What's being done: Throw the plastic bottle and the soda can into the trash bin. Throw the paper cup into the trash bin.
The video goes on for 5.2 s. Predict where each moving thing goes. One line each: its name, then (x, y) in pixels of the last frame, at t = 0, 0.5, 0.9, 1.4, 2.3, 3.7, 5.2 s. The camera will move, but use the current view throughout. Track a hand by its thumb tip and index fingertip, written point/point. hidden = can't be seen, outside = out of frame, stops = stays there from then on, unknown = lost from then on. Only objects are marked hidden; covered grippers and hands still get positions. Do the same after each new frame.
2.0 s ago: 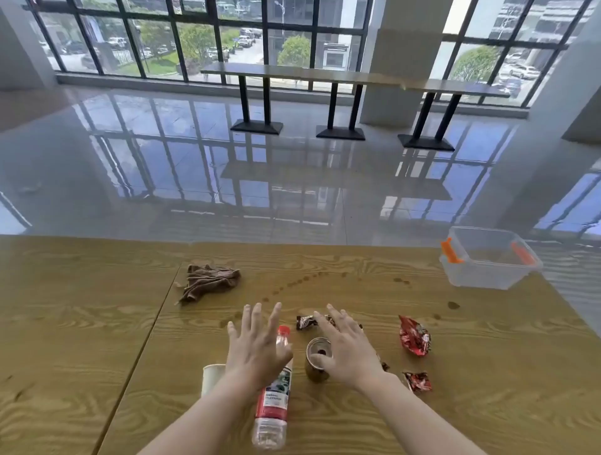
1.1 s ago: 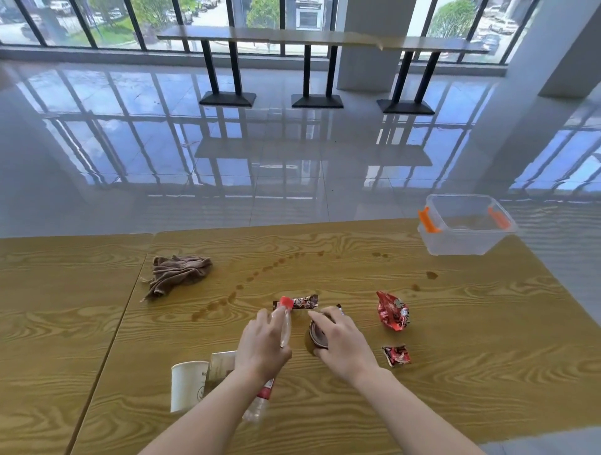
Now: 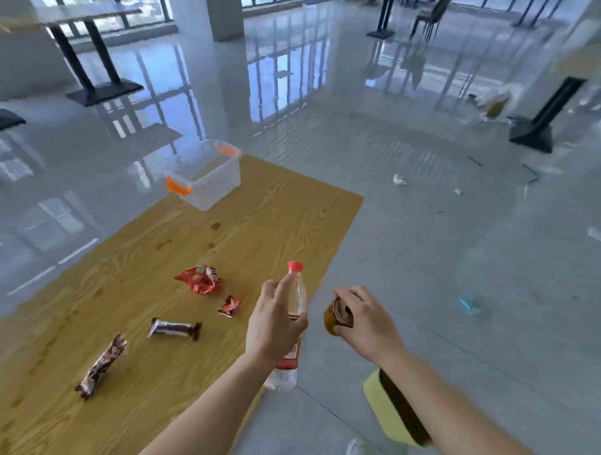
clear plastic bottle with red cap: (289, 326) (415, 345) (420, 381) (407, 404) (402, 406) stops
gold soda can: (337, 317) (447, 350) (440, 387) (426, 402) (418, 395) stops
left hand: (308, 314)/(298, 270) (428, 336)/(411, 298) (430, 373)/(413, 345) (416, 391)/(397, 369) (414, 395)/(411, 372) (342, 333)/(320, 291) outside
right hand: (337, 330)/(338, 291) (439, 356)/(444, 331) (434, 393)/(439, 375) (425, 410)/(420, 398) (422, 402)/(420, 387) (361, 317)/(356, 285) outside

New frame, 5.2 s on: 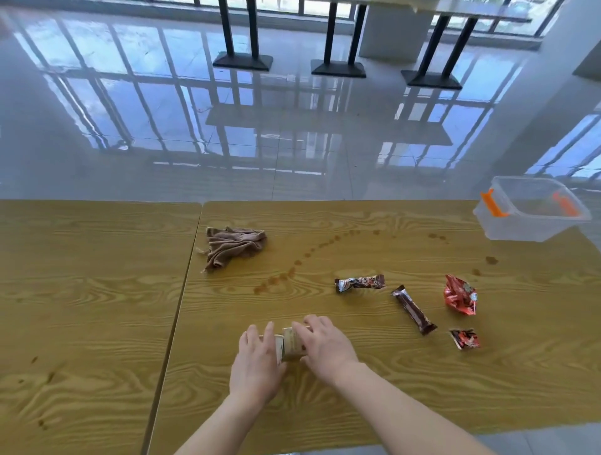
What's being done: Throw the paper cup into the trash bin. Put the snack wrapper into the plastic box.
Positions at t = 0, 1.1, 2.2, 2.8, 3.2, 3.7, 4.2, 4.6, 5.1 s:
white paper cup: (272, 348) (328, 325) outside outside outside outside outside outside outside
brown printed paper cup: (295, 342) (359, 333) outside outside outside outside outside stops
left hand: (286, 357)/(268, 316) (328, 343)/(332, 296) outside outside outside outside outside outside outside
right hand: (302, 354)/(295, 318) (366, 347)/(369, 315) outside outside outside outside outside outside outside

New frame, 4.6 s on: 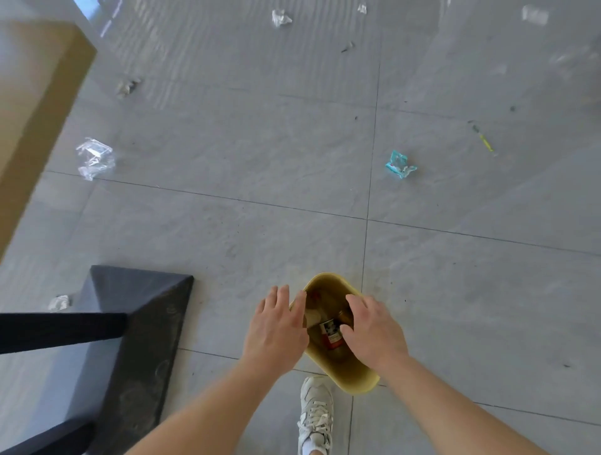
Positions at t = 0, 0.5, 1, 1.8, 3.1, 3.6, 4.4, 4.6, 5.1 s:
left hand: (307, 319)/(301, 283) (201, 311)/(169, 234) outside unknown
right hand: (342, 317)/(348, 294) (245, 290)/(256, 232) outside unknown

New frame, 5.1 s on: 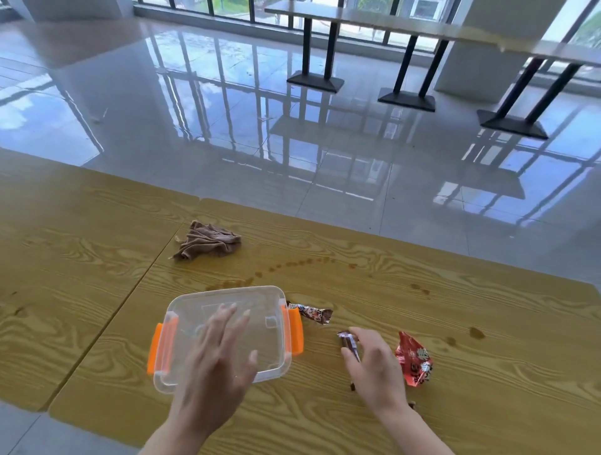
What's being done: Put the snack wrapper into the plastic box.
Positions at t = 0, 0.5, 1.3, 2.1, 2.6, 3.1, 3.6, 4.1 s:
large crumpled red snack wrapper: (414, 359) (406, 357) (403, 331) (251, 318) (252, 346) stops
small red snack wrapper: (401, 410) (401, 410) (401, 410) (401, 410) (401, 410) (401, 410) (393, 410) (394, 376)
brown snack bar wrapper: (350, 352) (353, 341) (359, 323) (211, 321) (216, 336) (221, 353) stops
dark patterned snack bar wrapper: (311, 312) (311, 312) (311, 312) (311, 312) (311, 312) (311, 312) (305, 308) (334, 297)
left hand: (252, 354)/(246, 315) (380, 363)/(375, 332) (351, 346)/(365, 323) (201, 354)/(215, 324) (234, 351)/(235, 312) (338, 348)/(349, 325) (317, 331)/(329, 317) (332, 322)/(352, 312)
right hand: (345, 352)/(349, 330) (402, 357)/(415, 321) (402, 339)/(407, 309) (245, 333)/(235, 296) (272, 321)/(271, 286) (386, 373)/(387, 346) (387, 416)/(384, 385) (401, 381)/(389, 366)

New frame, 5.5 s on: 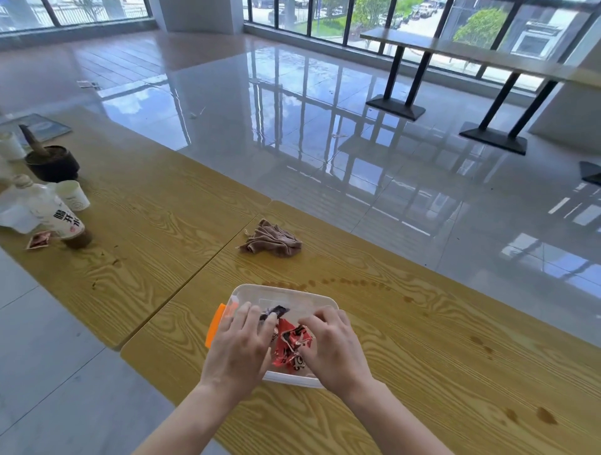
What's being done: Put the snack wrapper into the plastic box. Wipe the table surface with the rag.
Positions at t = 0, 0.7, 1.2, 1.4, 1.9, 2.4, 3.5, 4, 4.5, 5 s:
clear plastic box with orange latches: (277, 335) (285, 335) (306, 334) (332, 331) (446, 355) (559, 387) outside outside outside outside
left hand: (262, 357)/(265, 319) (231, 339)/(234, 302) (254, 321)/(262, 301) (281, 320)/(287, 294) (393, 315)/(396, 321) (506, 339)/(510, 334) (590, 336)/(599, 332) outside (600, 335)/outside (482, 315)/(480, 271)
right hand: (302, 344)/(296, 323) (322, 335)/(345, 300) (353, 331)/(364, 305) (383, 329)/(399, 300) (518, 368)/(523, 371) outside outside outside outside (546, 320)/(566, 291)

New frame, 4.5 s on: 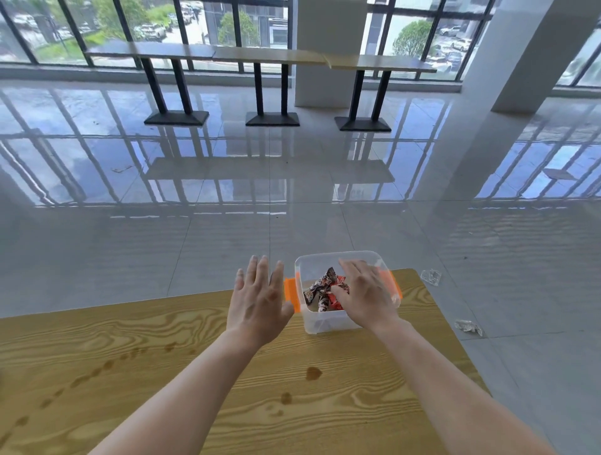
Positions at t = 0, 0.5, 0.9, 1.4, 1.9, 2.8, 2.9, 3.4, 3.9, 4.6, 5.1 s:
brown rag: outside outside outside outside outside (214, 411) (209, 401) outside outside (254, 448) (164, 451)
left hand: (290, 296)/(278, 256) (175, 356)/(156, 309) outside outside outside outside/(146, 420) outside/(144, 417) outside/(144, 416) outside/(142, 412) (145, 453)/(145, 414) outside/(131, 421)
right hand: (336, 286)/(343, 262) (232, 320)/(239, 280) (42, 395)/(56, 346) outside outside (194, 439)/(203, 406) (189, 430)/(190, 397) outside/(232, 453) outside outside/(234, 449) outside

